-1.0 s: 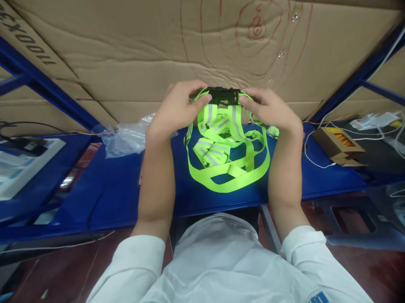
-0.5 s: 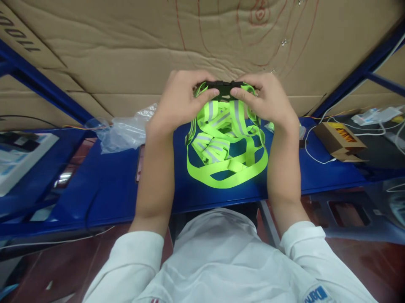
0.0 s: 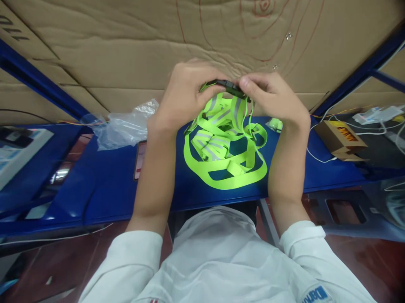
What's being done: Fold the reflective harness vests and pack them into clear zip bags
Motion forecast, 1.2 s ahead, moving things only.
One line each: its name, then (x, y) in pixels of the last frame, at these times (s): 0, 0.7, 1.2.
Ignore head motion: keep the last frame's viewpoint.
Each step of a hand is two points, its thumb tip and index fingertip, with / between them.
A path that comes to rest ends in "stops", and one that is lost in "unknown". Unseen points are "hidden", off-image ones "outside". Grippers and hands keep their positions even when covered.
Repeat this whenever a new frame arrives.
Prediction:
neon green reflective harness vest: (227, 133) (241, 119) (255, 105)
right hand: (232, 88)/(234, 100) (256, 63)/(247, 73) (293, 20)/(265, 30)

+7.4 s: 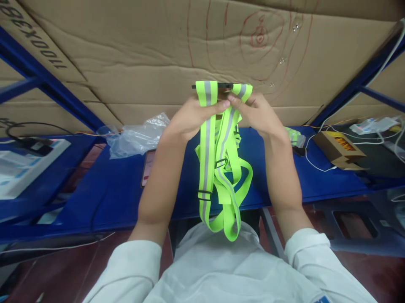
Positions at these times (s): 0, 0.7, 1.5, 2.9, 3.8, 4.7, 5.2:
neon green reflective harness vest: (220, 156) (228, 149) (223, 150) (226, 145) (233, 141) (227, 131) (232, 135)
left hand: (238, 104)/(234, 97) (245, 125)/(243, 113) (241, 135)/(238, 125) (248, 143)/(242, 142) (246, 137)/(254, 129) (250, 132)/(247, 131) (250, 136)/(252, 128)
right hand: (223, 96)/(229, 106) (243, 84)/(243, 98) (232, 103)/(244, 118) unknown

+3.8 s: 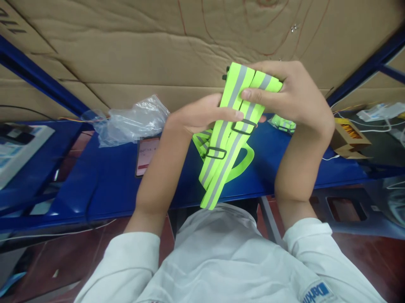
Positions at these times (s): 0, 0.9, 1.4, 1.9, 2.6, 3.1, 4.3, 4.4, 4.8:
neon green reflective harness vest: (234, 126) (227, 115) (233, 119) (252, 102) (267, 88) (296, 78) (248, 83) (246, 87) (245, 88)
left hand: (250, 122)/(258, 113) (254, 116)/(251, 116) (255, 120)/(257, 111) (263, 134)/(264, 117) (254, 130)/(262, 123) (242, 112)/(246, 98) (252, 113)/(248, 99) (250, 120)/(248, 102) (245, 122)/(247, 108)
right hand: (241, 92)/(237, 89) (246, 48)/(245, 79) (232, 100)/(224, 70) (250, 80)/(250, 63) unknown

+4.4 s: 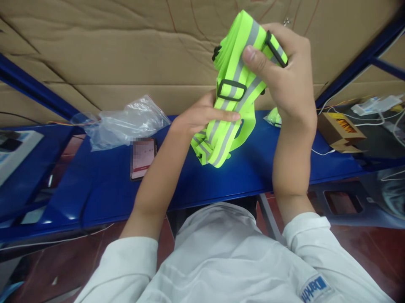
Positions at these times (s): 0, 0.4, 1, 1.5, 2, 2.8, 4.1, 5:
neon green reflective harness vest: (239, 84) (238, 85) (251, 80) (230, 102) (226, 89) (221, 96) (200, 64) (249, 40)
left hand: (244, 118)/(242, 100) (240, 120)/(242, 106) (248, 127)/(247, 111) (242, 125)/(242, 108) (243, 114)/(240, 106) (230, 121)/(226, 111) (214, 55)/(188, 39) (177, 120)/(154, 87)
right hand: (242, 52)/(242, 51) (244, 47)/(252, 66) (268, 38)/(270, 58) (223, 70)/(225, 77) (219, 89)/(215, 57) (223, 67)/(221, 65) (217, 49)/(213, 51) (235, 55)/(268, 19)

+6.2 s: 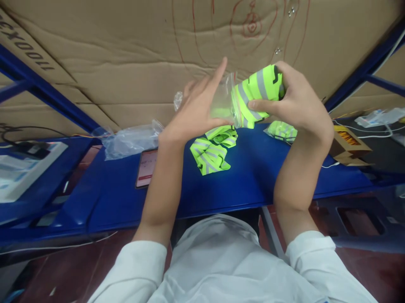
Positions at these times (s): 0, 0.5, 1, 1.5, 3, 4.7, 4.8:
neon green reflective harness vest: (256, 96) (244, 98) (242, 92) (238, 89) (228, 96) hidden hidden
clear plastic zip bag: (208, 99) (209, 112) (206, 106) (201, 100) (196, 105) (227, 113) (223, 113)
left hand: (234, 122)/(233, 57) (240, 131)/(242, 81) (235, 128)/(234, 70) (237, 121)/(230, 63) (225, 124)/(225, 59) (237, 123)/(239, 91) (237, 122)/(233, 87)
right hand: (246, 108)/(263, 89) (234, 99)/(244, 91) (233, 90)/(242, 82) (228, 86)/(233, 84) (220, 103)/(226, 87) unknown

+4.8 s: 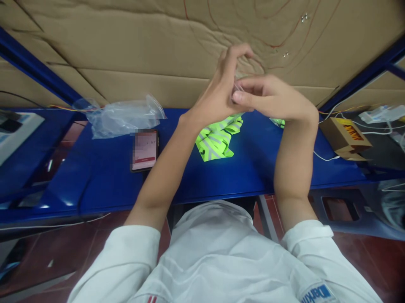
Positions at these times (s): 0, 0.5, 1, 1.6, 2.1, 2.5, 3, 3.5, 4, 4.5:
neon green reflective harness vest: hidden (227, 111) (226, 119) (222, 113) (222, 113) (220, 113) (220, 115) (221, 116) (223, 117) (226, 119)
clear plastic zip bag: (239, 91) (229, 96) (226, 117) (224, 108) (223, 107) (221, 108) (221, 111) (222, 112) (224, 114) (227, 116)
left hand: (252, 103)/(254, 57) (245, 94)/(239, 83) (216, 100)/(222, 105) (211, 97)/(215, 99) (209, 92)/(209, 83) (204, 94)/(207, 93) (212, 96)/(209, 94) (217, 97)/(213, 96) (217, 99)/(218, 100) (225, 102)/(226, 103)
right hand: (231, 90)/(240, 104) (242, 103)/(245, 93) (238, 112)/(236, 113) (247, 105)/(245, 105) (248, 97)/(249, 84) (238, 98)/(243, 97) (234, 105)/(241, 102) (234, 106)/(235, 104) (231, 107)/(232, 104) (229, 106)/(232, 104)

